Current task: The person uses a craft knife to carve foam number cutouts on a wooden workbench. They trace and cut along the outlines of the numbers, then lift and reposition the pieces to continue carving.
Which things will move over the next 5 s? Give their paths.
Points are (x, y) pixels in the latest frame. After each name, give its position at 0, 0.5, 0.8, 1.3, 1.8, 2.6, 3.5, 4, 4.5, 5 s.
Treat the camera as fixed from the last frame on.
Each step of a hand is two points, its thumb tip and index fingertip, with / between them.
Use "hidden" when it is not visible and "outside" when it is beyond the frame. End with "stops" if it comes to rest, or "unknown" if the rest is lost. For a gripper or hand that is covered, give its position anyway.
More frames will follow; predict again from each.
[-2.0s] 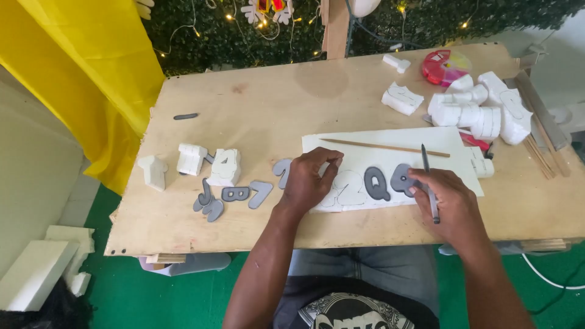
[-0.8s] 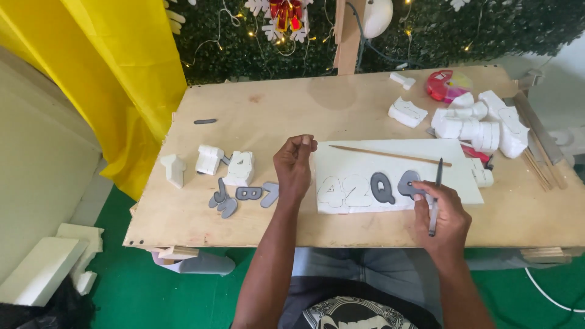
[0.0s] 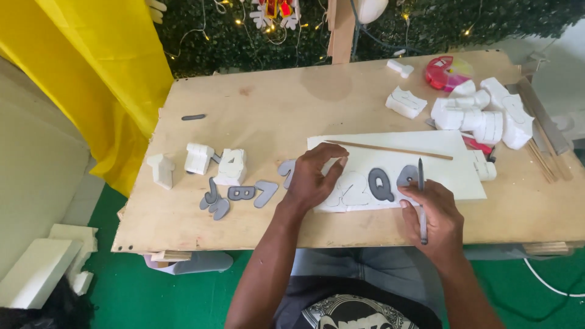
left hand: (344, 160)/(350, 155) (365, 162)/(374, 163) (362, 165)/(378, 159) (357, 169)/(371, 156) (356, 188)/(378, 168) (355, 197)/(378, 186) (350, 196)/(380, 151) (355, 196)/(377, 141) (379, 194)/(381, 182) (378, 194)/(378, 186)

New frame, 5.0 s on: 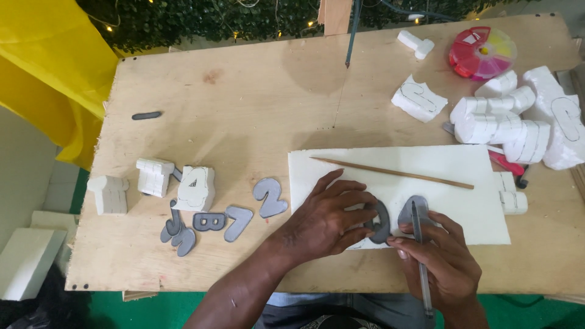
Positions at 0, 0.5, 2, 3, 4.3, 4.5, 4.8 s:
ballpoint pen: (421, 259) (422, 260) (416, 258) (417, 258) (416, 254) (436, 257) (458, 266)
left hand: (372, 230)/(372, 218) (372, 229)/(373, 217) (361, 219)/(379, 189) (357, 228)/(381, 191) (371, 238)/(378, 217) (370, 237)/(376, 218) (378, 235)/(374, 219)
right hand: (403, 245)/(397, 243) (401, 245)/(397, 243) (394, 248)/(391, 240) (396, 247)/(390, 242) (402, 245)/(393, 242) (417, 244)/(409, 239) (443, 268)/(430, 234)

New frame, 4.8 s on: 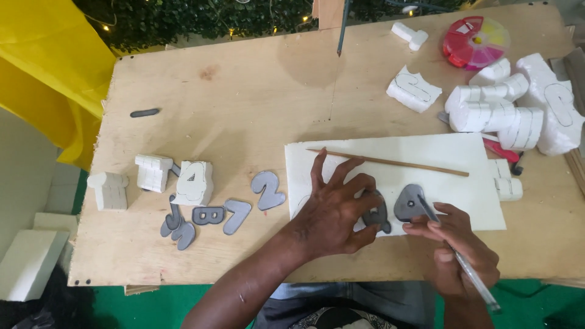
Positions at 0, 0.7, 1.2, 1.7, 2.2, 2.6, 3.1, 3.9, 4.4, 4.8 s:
ballpoint pen: (457, 253) (466, 264) (446, 257) (435, 258) (439, 257) (445, 257) (438, 259) (447, 259) (450, 259) (456, 261)
left hand: (377, 225)/(373, 209) (387, 227)/(375, 206) stops
right hand: (442, 256)/(428, 222) (434, 254)/(435, 244) (411, 250)/(420, 244) (403, 250)/(411, 246) (410, 248)/(415, 245) (415, 248)/(420, 244) (408, 250)/(415, 246) (417, 248)/(422, 244) (421, 248)/(426, 246) (426, 249)/(430, 247)

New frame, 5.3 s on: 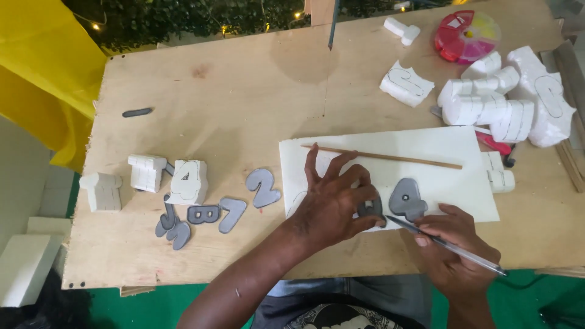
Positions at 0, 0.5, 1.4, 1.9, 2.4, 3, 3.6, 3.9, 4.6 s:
ballpoint pen: (445, 245) (443, 245) (429, 276) (451, 256) (448, 254) (446, 255) (452, 259) (460, 251) (445, 215)
right hand: (416, 234)/(422, 229) (413, 235)/(421, 230) (406, 257)/(412, 258) (423, 247)/(428, 240) (420, 246)/(426, 240) (419, 243)/(425, 238) (425, 246)/(430, 241) (430, 243)/(431, 235) (422, 217)/(417, 219)

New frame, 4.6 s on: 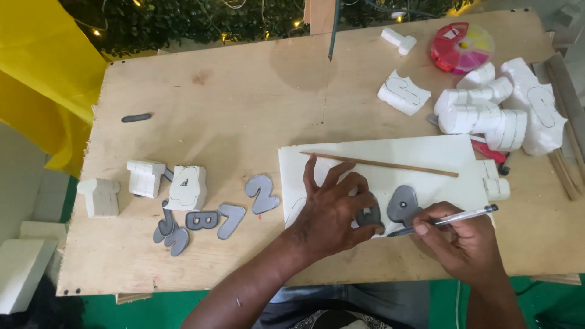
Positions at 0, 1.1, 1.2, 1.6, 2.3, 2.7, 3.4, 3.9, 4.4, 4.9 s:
ballpoint pen: (442, 221) (453, 227) (455, 228) (437, 199) (430, 199) (430, 202) (426, 213) (431, 225) (429, 245) (431, 254)
right hand: (420, 224)/(415, 225) (427, 225)/(425, 216) (428, 226)/(426, 217) (413, 200)/(410, 191) (407, 202)/(403, 194) (408, 204)/(403, 195) (403, 213)/(403, 202) (405, 224)/(408, 210) (405, 242)/(407, 226) (405, 249)/(410, 234)

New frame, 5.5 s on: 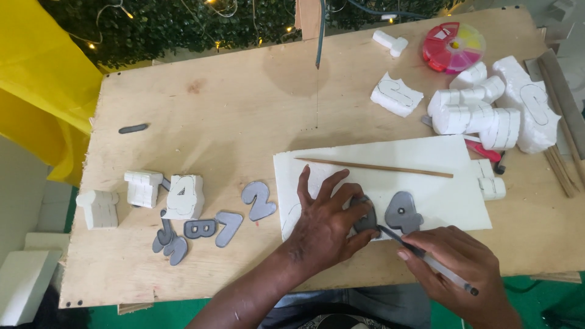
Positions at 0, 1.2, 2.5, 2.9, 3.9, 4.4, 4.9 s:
ballpoint pen: (427, 259) (415, 185) (378, 170) (380, 170) (406, 171) (413, 170) (388, 170)
right hand: (402, 256)/(402, 240) (395, 190)/(391, 190) (365, 181)/(365, 188) (366, 180)/(367, 187) (389, 179)/(388, 186) (395, 180)/(392, 182) (371, 184)/(371, 185)

